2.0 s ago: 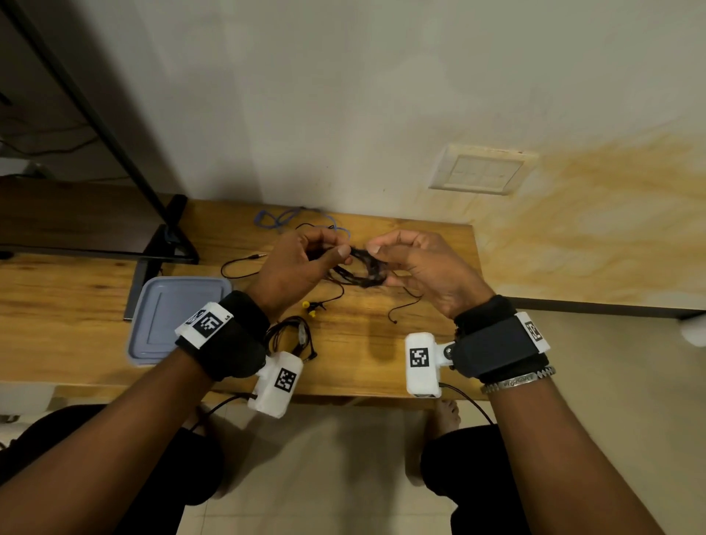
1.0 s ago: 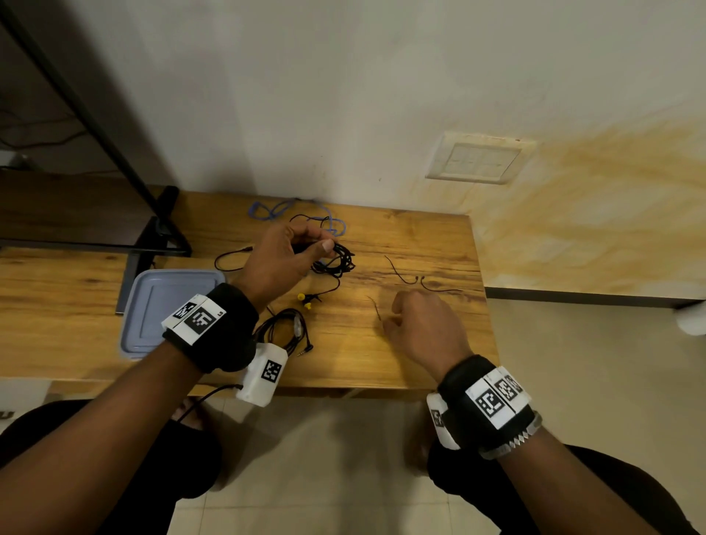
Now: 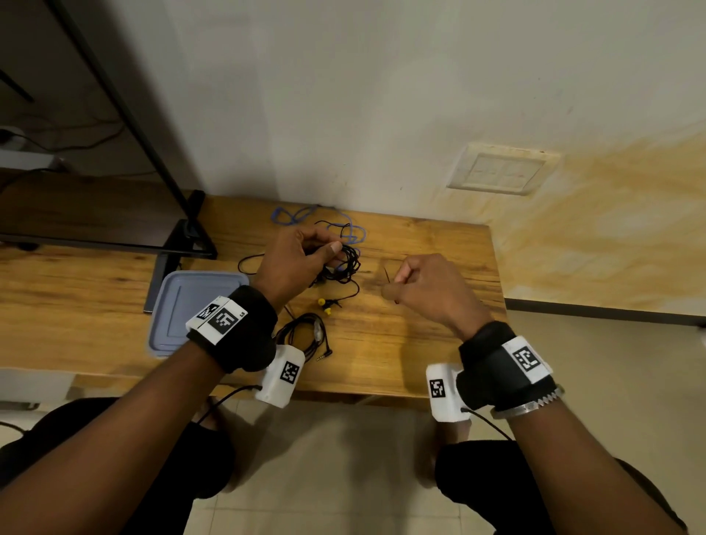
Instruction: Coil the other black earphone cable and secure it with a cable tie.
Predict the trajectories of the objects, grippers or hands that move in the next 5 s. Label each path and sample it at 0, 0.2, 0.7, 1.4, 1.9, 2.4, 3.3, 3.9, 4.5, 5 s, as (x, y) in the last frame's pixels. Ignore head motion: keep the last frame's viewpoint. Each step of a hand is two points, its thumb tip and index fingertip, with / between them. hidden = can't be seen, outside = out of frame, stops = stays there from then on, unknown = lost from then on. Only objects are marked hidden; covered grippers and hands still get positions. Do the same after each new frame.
black earphone cable: (342, 264) (345, 266) (339, 253) (338, 244) (345, 256) (331, 261) (347, 268) stops
black cable tie: (386, 274) (376, 261) (356, 264) (348, 270) (357, 252) (337, 223) (354, 236) (355, 239) stops
left hand: (333, 246)/(339, 243) (339, 248)/(343, 247) (330, 234)/(334, 235) (333, 230)/(339, 227) (346, 243)/(353, 238) (340, 240)/(345, 230) (347, 248)/(355, 237) (348, 250)/(357, 242) (345, 253)/(354, 246) (342, 252)/(351, 245)
right hand: (383, 290)/(396, 292) (381, 282)/(381, 280) (368, 277)/(365, 269) (354, 279)/(354, 279) (357, 257)/(356, 252) (359, 244)/(352, 241) (368, 240)/(370, 235) (367, 241)/(370, 237) (365, 247)/(367, 243) (364, 248)/(365, 245)

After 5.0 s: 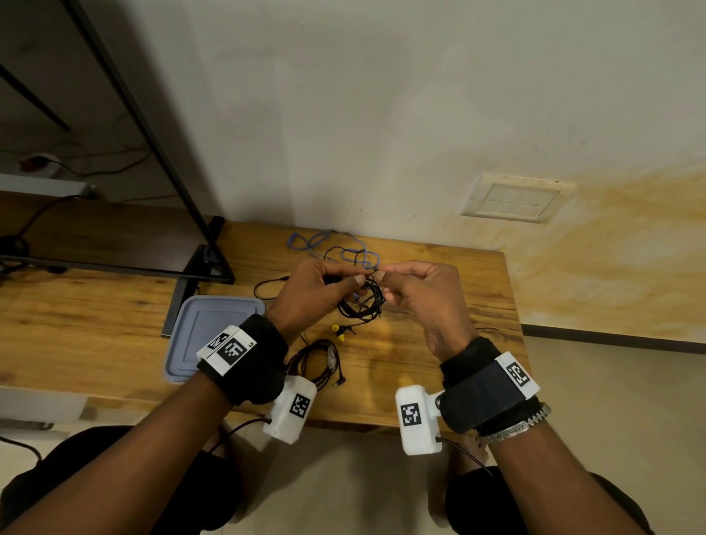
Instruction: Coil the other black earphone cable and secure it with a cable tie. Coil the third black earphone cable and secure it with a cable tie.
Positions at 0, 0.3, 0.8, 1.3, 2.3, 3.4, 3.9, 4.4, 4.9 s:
black earphone cable: (361, 300) (360, 300) (362, 300) (357, 303) (374, 304) (372, 401) (375, 379) stops
black earphones with yellow tips: (344, 328) (344, 328) (344, 328) (344, 328) (344, 328) (344, 328) (344, 328) (344, 328) (320, 273)
black cable tie: (372, 274) (371, 274) (373, 273) (369, 275) (390, 269) (368, 352) (372, 346) stops
left hand: (357, 280)/(366, 272) (357, 279)/(366, 272) (361, 279)/(369, 275) (360, 281)/(369, 274) (370, 284)/(381, 280) (313, 246)/(322, 249) (275, 233)/(285, 232) (280, 240)/(288, 238) (274, 241)/(279, 235)
right hand: (379, 276)/(381, 273) (378, 276)/(379, 273) (382, 273)/(384, 269) (373, 281)/(372, 276) (407, 258)/(403, 251) (382, 385)/(378, 374) (380, 338)/(388, 335) (299, 317)/(286, 297) (295, 321)/(299, 313)

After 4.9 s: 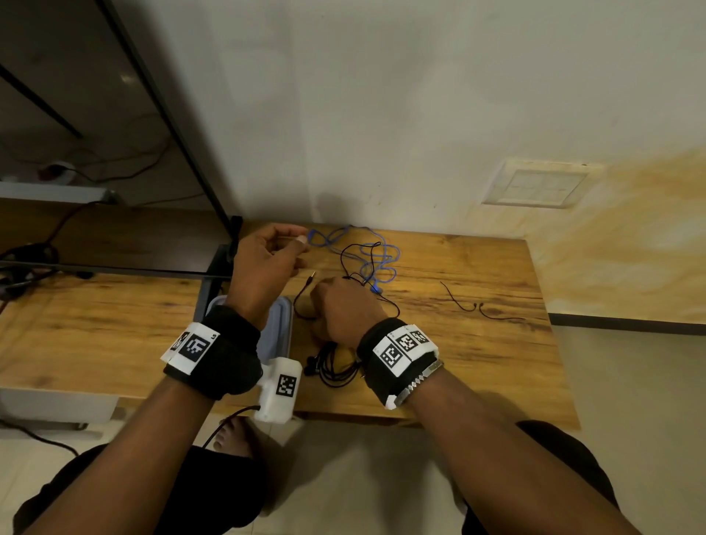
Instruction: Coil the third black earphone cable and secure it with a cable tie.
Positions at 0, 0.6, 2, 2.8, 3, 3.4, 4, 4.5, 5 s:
black earphones with yellow tips: (355, 268) (369, 288) (381, 294) (454, 316) (453, 314) (438, 247) (471, 263) (470, 283) (481, 240)
black earphone cable: (336, 364) (349, 310) (342, 353) stops
left hand: (298, 238)/(302, 232) (341, 249)/(329, 234) (369, 257)/(371, 240) (429, 301)/(412, 336) (413, 265)/(399, 306) (345, 206)/(357, 226) (414, 281)/(384, 316) (343, 214)/(353, 239) (416, 274)/(400, 311)
right hand: (320, 317)/(323, 309) (344, 284)/(351, 275) (387, 256)/(403, 225) (496, 209)/(491, 198) (461, 244)/(458, 243) (416, 256)/(409, 280) (499, 223)/(492, 209) (413, 254)/(402, 279) (435, 227)/(427, 212)

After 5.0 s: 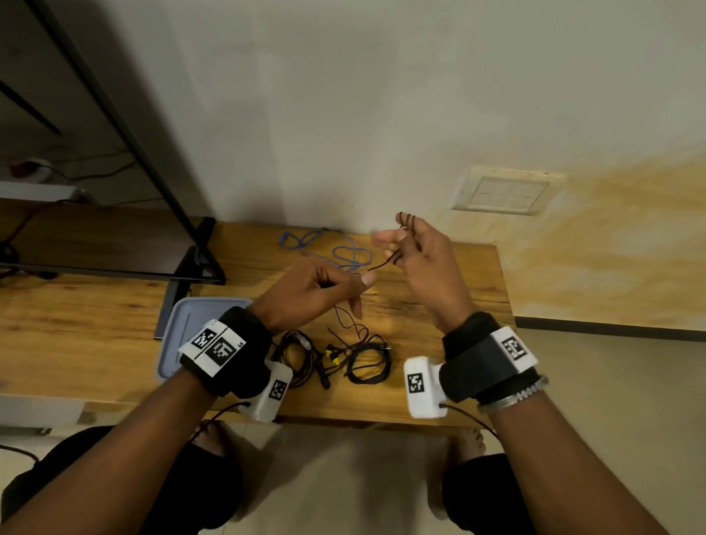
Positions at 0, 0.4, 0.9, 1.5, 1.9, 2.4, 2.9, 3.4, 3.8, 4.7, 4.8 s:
black earphones with yellow tips: (399, 245) (350, 282) (425, 223) (375, 273) (378, 248) (366, 302) (364, 288) (354, 285) (371, 274) (364, 290) (360, 290)
left hand: (375, 277)/(361, 314) (331, 233)/(321, 281) (366, 282)/(359, 317) (337, 244)/(333, 278) (369, 282)/(371, 286) (368, 276)/(372, 263) (361, 265)/(368, 258) (348, 259)/(352, 258) (355, 253)/(362, 250) (357, 276)/(360, 272) (353, 275)/(357, 271)
right hand: (400, 231)/(393, 216) (363, 248)/(346, 266) (441, 208)/(430, 199) (389, 230)/(355, 242) (374, 248)/(363, 251) (373, 240)/(347, 267) (374, 247)/(359, 271) (355, 275)/(359, 258) (387, 263)/(381, 251) (440, 290)/(440, 279) (440, 309)/(444, 297)

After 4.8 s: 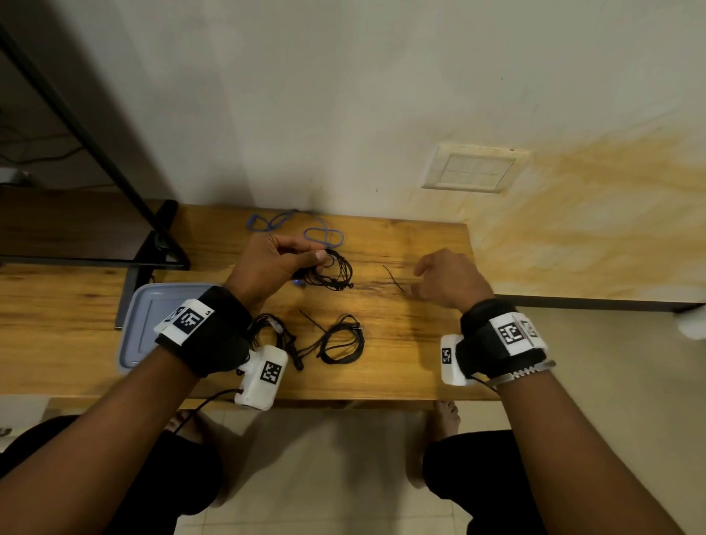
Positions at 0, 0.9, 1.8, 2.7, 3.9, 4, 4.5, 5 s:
black earphones with yellow tips: (330, 270) (279, 258) (284, 247) (273, 244) (284, 255) (283, 258) stops
black cable tie: (395, 280) (350, 262) (330, 264) (318, 253) (323, 236) stops
left hand: (322, 256)/(326, 252) (307, 245)/(309, 239) (310, 238)/(313, 230) (311, 241)/(304, 219) (321, 252)/(315, 245) stops
right hand: (411, 287)/(415, 275) (345, 273)/(358, 274) (336, 273)/(333, 264) (324, 258)/(326, 246) (333, 238)/(337, 231) (331, 239)/(334, 233) stops

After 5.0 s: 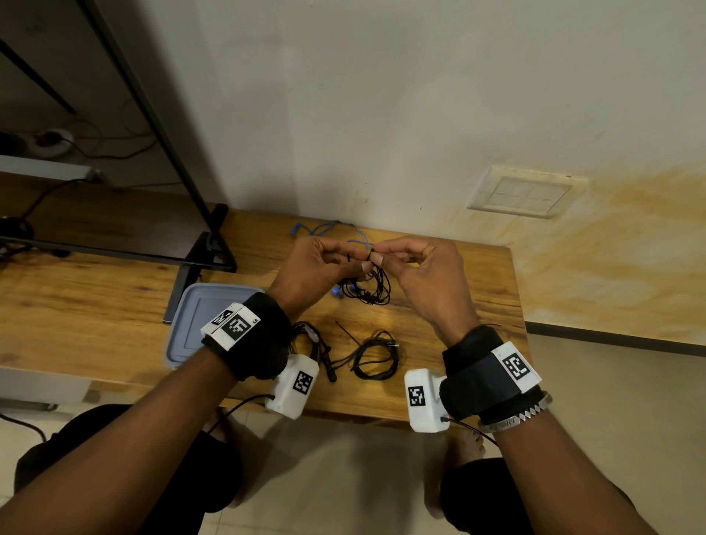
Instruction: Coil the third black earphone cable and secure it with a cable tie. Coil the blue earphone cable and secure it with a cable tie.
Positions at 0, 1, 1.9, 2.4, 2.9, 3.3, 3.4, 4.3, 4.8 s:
black earphones with yellow tips: (368, 285) (373, 293) (397, 291) (370, 300) (442, 383) (414, 363) stops
blue earphone cable: (334, 232) (334, 232) (334, 232) (334, 232) (334, 232) (334, 232) (334, 232) (320, 224) (386, 270)
black cable tie: (371, 253) (374, 263) (405, 250) (399, 263) (448, 335) (449, 346) stops
left hand: (365, 269)/(364, 259) (370, 275)/(368, 266) (381, 274)/(387, 266) (387, 279)/(388, 283) (328, 234)/(335, 244) (317, 231)/(325, 239) (319, 232)/(326, 242) (334, 236)/(346, 245) (378, 262)/(388, 252)
right hand: (377, 256)/(377, 250) (376, 264)/(379, 256) (420, 232)/(419, 228) (392, 298)/(398, 289) (446, 378)/(448, 361) (402, 283)/(395, 280) (384, 273)/(370, 261) (346, 246)/(357, 216) (385, 260)/(381, 240)

